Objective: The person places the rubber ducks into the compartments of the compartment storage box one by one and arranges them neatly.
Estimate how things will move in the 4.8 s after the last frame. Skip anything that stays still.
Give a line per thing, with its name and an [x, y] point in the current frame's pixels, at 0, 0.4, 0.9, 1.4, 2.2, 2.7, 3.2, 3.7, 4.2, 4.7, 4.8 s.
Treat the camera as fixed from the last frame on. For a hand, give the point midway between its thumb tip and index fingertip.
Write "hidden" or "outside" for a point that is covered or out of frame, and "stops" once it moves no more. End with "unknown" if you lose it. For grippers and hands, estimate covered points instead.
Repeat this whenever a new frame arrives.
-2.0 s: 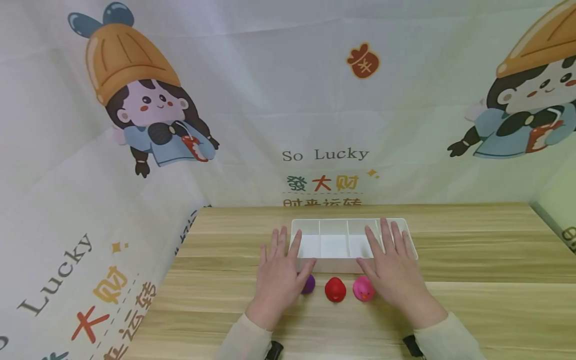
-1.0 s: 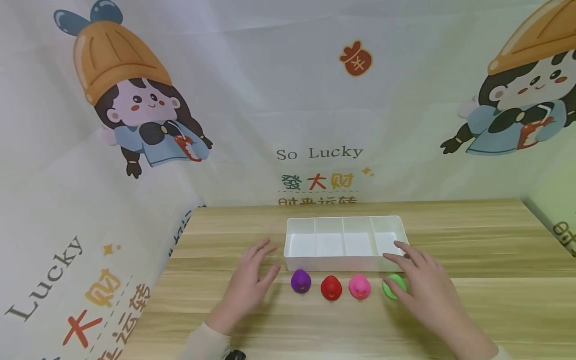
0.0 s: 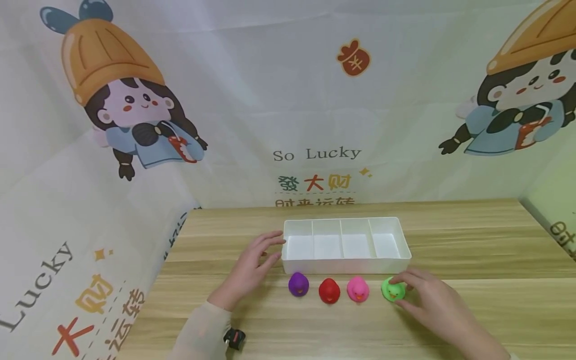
green rubber duck: [393, 289] [393, 290] [393, 289] [391, 289] [392, 288] [388, 287] [378, 283] [367, 277] [355, 276] [342, 271] [341, 268]
right hand: [378, 285] [377, 284] [377, 283] [376, 283] [375, 282] [372, 280] [364, 276] [353, 273] [343, 272] [330, 267] [327, 266]

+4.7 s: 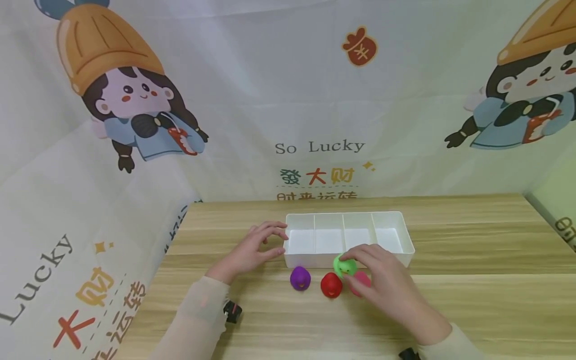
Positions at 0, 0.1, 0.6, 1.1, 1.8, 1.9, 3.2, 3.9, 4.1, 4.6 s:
green rubber duck: [345, 266] [344, 264] [335, 261] [326, 256] [319, 254] [318, 253] [306, 245] [302, 241] stops
right hand: [333, 262] [330, 260] [322, 257] [315, 252] [308, 248] [307, 248] [294, 241] [291, 237] stops

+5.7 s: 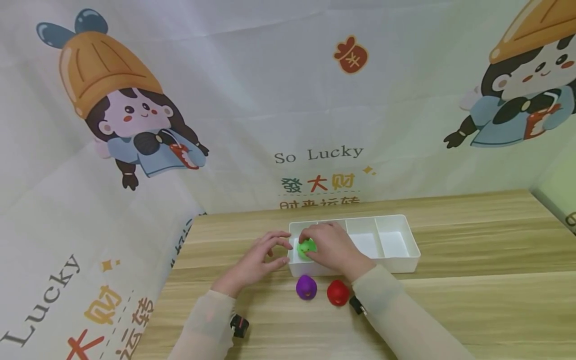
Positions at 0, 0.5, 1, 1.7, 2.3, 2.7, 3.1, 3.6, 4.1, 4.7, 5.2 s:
right hand: [295, 244] [294, 243] [295, 245] [294, 245] [295, 242] [299, 243] [304, 240] [317, 241] [326, 248] [337, 253] [344, 260]

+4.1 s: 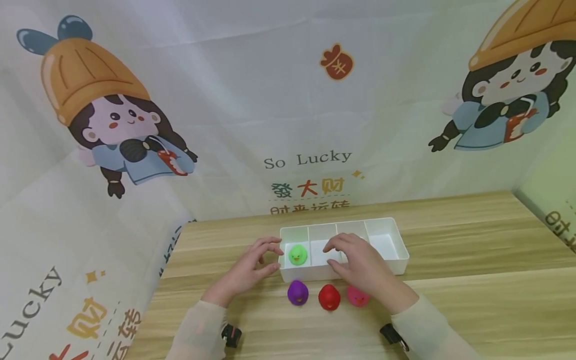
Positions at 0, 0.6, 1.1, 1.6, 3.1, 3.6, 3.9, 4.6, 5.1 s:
right hand: [317, 252] [328, 257] [335, 264] [338, 271] [346, 289] [345, 291] [346, 289] [342, 288] [339, 286]

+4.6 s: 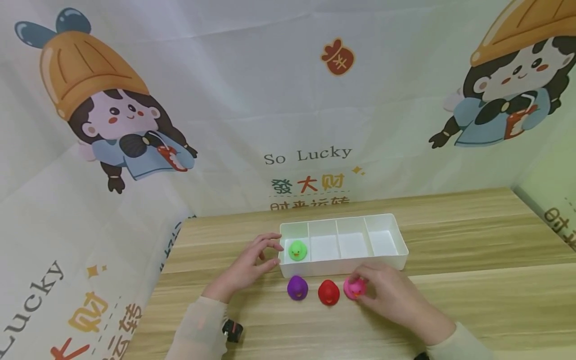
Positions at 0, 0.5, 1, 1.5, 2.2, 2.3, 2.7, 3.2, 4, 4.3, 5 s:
pink rubber duck: [355, 287] [351, 286] [350, 284] [349, 282] [347, 280] [347, 279] [346, 277] [344, 274] [338, 263] [335, 257] [333, 247]
right hand: [342, 283] [339, 281] [339, 278] [338, 276] [336, 273] [335, 273] [335, 270] [332, 266] [326, 257] [323, 253] [321, 243]

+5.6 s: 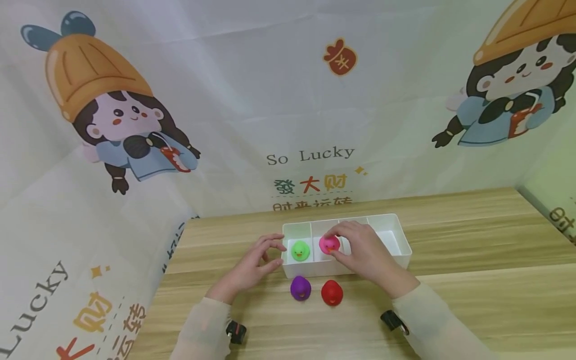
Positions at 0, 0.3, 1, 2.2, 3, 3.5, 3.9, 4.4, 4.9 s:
right hand: [318, 241] [316, 240] [313, 242] [314, 243] [314, 241] [317, 242] [320, 247] [321, 256] [321, 263]

